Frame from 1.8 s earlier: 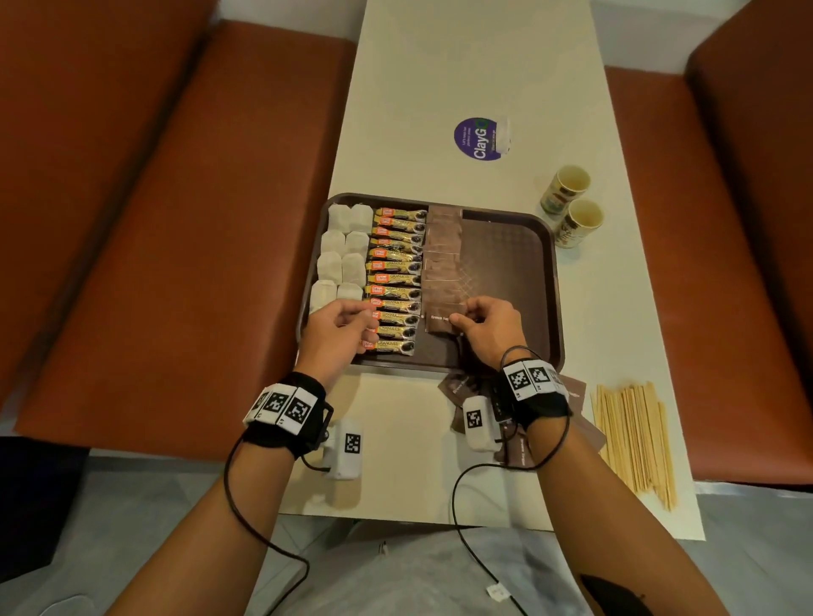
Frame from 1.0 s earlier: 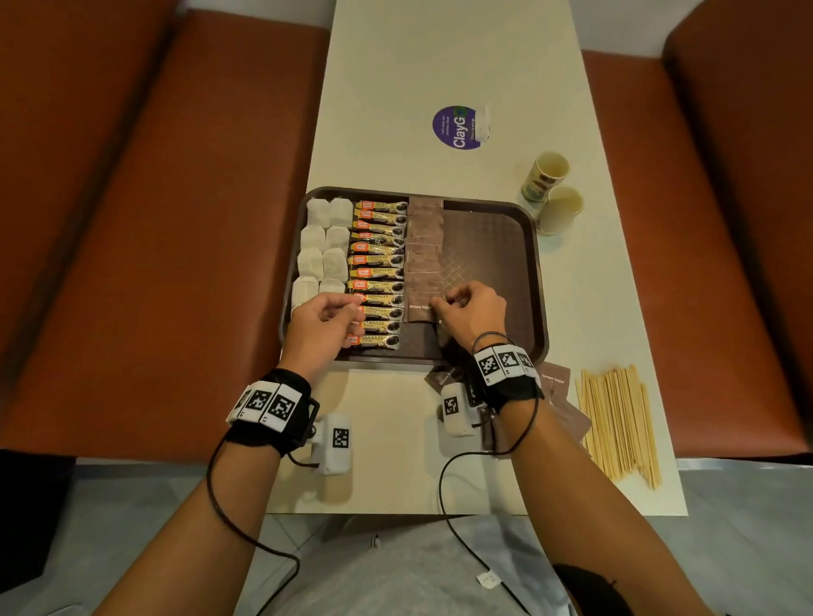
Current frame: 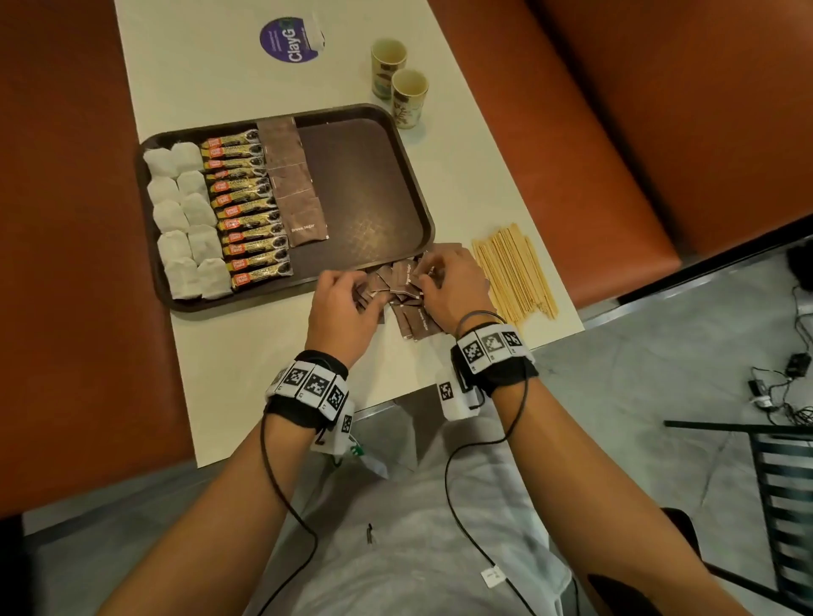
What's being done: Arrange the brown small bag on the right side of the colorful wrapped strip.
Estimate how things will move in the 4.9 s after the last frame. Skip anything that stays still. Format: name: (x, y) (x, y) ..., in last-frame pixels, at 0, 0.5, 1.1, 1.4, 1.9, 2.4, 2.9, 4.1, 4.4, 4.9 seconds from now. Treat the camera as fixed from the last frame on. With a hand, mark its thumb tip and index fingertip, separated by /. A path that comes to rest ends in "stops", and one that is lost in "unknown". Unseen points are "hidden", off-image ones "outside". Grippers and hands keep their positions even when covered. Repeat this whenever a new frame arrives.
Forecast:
brown sugar packet: hidden hidden hidden hidden hidden hidden hidden (207, 265) (210, 263) (224, 264)
left hand: (386, 296)/(366, 278) (381, 299)/(368, 279) (370, 280)/(371, 283) (347, 274)/(350, 276) (321, 299)/(328, 294) (299, 315)/(308, 304) (299, 298)/(318, 287) (218, 265)/(193, 214) (220, 260)/(192, 224) (230, 262)/(228, 251)
right hand: (415, 279)/(417, 276) (406, 297)/(409, 265) (404, 285)/(411, 267) (379, 270)/(392, 244) (346, 303)/(357, 277) (373, 314)/(370, 292) (323, 302)/(321, 280) (319, 225)/(319, 223) (320, 227)/(325, 225) (308, 233)/(324, 223)

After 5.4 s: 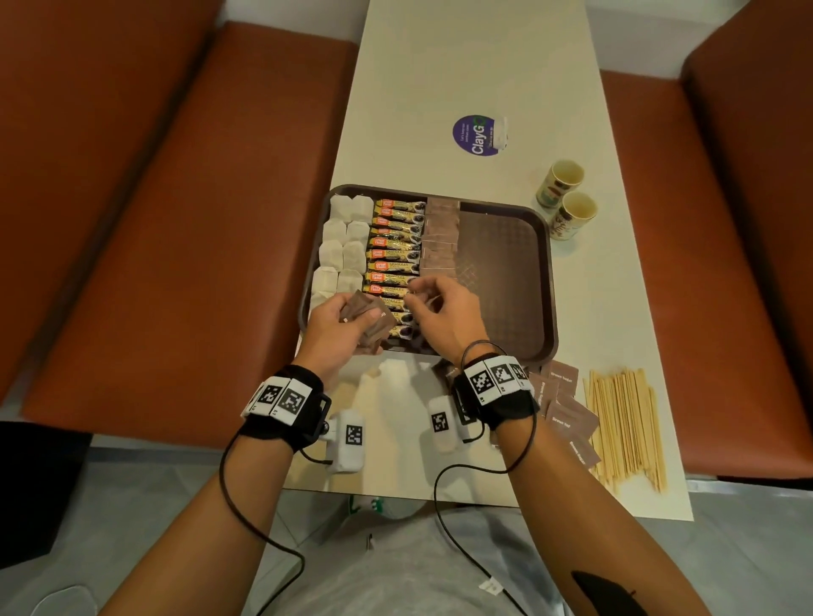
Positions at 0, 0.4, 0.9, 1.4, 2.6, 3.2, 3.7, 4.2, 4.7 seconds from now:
brown sugar packet: (368, 314) (365, 313) (345, 302) (373, 300) (435, 319) hidden hidden hidden hidden
brown sugar packet: hidden hidden hidden (349, 331) (372, 327) (365, 317) (364, 304) (371, 308) (437, 324)
brown sugar packet: hidden hidden hidden hidden hidden hidden (347, 340) (348, 342) (375, 330)
left hand: (378, 314)/(375, 305) (368, 305)/(369, 309) (335, 293)/(333, 297) (365, 313)/(361, 320) (375, 326)/(383, 318) (366, 316)/(367, 303) (348, 316)/(348, 311) (349, 313)/(351, 308) (368, 320)/(375, 304)
right hand: (410, 295)/(413, 288) (385, 297)/(381, 297) (355, 306)/(366, 301) (388, 286)/(386, 281) (444, 311)/(450, 308) (386, 307)/(388, 304) (387, 301)/(386, 306) (381, 306)/(386, 304) (449, 322)/(452, 323)

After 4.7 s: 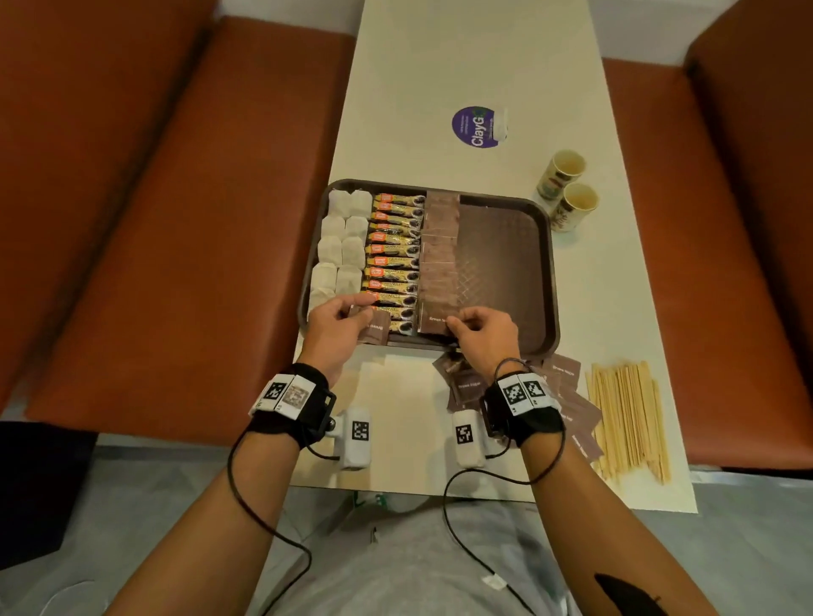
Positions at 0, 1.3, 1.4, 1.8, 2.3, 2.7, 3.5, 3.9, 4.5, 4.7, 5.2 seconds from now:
brown sugar packet: (375, 326) (394, 327) (391, 325) (394, 305) (417, 291) (484, 214) (476, 206) stops
brown sugar packet: hidden hidden hidden hidden hidden (470, 383) (470, 383) (470, 383) (472, 385) (474, 386) (447, 381)
left hand: (368, 316)/(374, 300) (387, 314)/(384, 303) (383, 314)/(382, 303) (381, 316)/(377, 308) (401, 293)/(401, 290) (421, 265)/(423, 269) (413, 266)/(420, 262) (431, 286)/(439, 282) (469, 398)/(469, 373) (465, 400)/(467, 373) (449, 416)/(446, 382)
right hand: (450, 317)/(452, 318) (405, 318)/(410, 315) (404, 316)/(407, 314) (402, 303)/(407, 298) (430, 295)/(429, 294) (494, 214)/(495, 213) (487, 201)/(493, 207) (505, 234)/(501, 233) (512, 385)/(508, 380) (497, 389)/(493, 375) (455, 393)/(463, 378)

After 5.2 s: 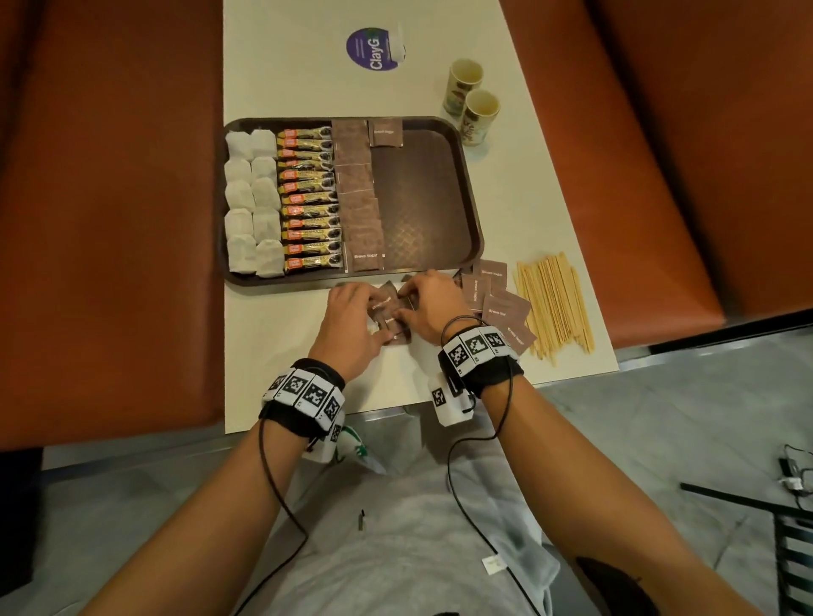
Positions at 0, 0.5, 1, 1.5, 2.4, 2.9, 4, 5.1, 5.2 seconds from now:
brown sugar packet: hidden hidden (390, 323) (389, 326) (359, 214) (351, 154) (387, 131) (378, 110) (378, 110)
brown sugar packet: (385, 304) (387, 312) (385, 285) (344, 291) (311, 234) (300, 178) (329, 167) (310, 153) (306, 151)
left hand: (392, 333)/(383, 302) (385, 318)/(372, 289) (378, 293)/(377, 281) (337, 296)/(332, 287) (337, 228)/(336, 224) (325, 167)/(328, 169) (338, 175)/(339, 165) (311, 171)/(307, 165) (308, 169)/(305, 164)
right hand: (394, 312)/(400, 297) (384, 300)/(402, 309) (391, 277)/(400, 277) (388, 337)/(393, 302) (360, 219)/(368, 192) (362, 157)/(366, 157) (395, 137)/(402, 133) (324, 137)/(325, 143) (319, 138)/(323, 142)

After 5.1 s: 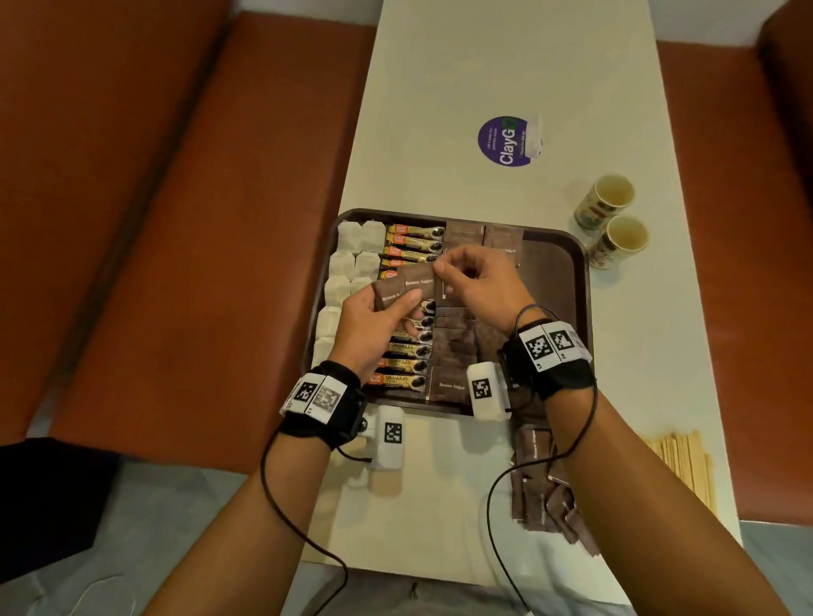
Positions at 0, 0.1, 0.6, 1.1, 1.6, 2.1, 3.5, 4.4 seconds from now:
brown sugar packet: (418, 282) (415, 279) (485, 260) (502, 259) (502, 258) (504, 255) hidden hidden
brown sugar packet: (389, 295) (385, 292) (401, 284) (414, 285) (421, 288) (418, 294) (505, 270) (499, 268)
right hand: (436, 261)/(436, 265) (431, 264)/(434, 263) (491, 259)/(498, 268) (510, 255)/(512, 260) (506, 256)/(525, 252) (439, 275)/(440, 277) (513, 266)/(523, 269) (509, 263)/(524, 265)

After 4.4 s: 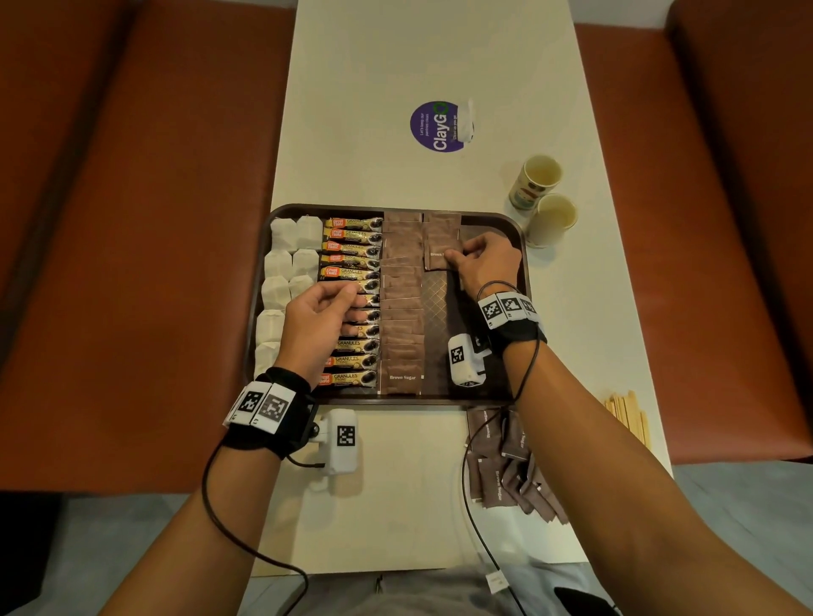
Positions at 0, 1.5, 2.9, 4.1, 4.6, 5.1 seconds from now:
brown sugar packet: hidden hidden (500, 415) (404, 373) (408, 334) (444, 266)
bunch of brown sugar packets: hidden (499, 439) (460, 439) (375, 416) (366, 377) (363, 328)
left hand: (351, 288)/(356, 285) (475, 444)/(473, 431) (441, 432)/(449, 424) (381, 386)/(386, 374) (382, 345)/(382, 340) (371, 331)/(371, 311)
right hand: (449, 250)/(465, 250) (527, 446)/(537, 422) (478, 420)/(485, 411) (411, 367)/(404, 351) (418, 337)/(426, 338) (457, 262)/(460, 265)

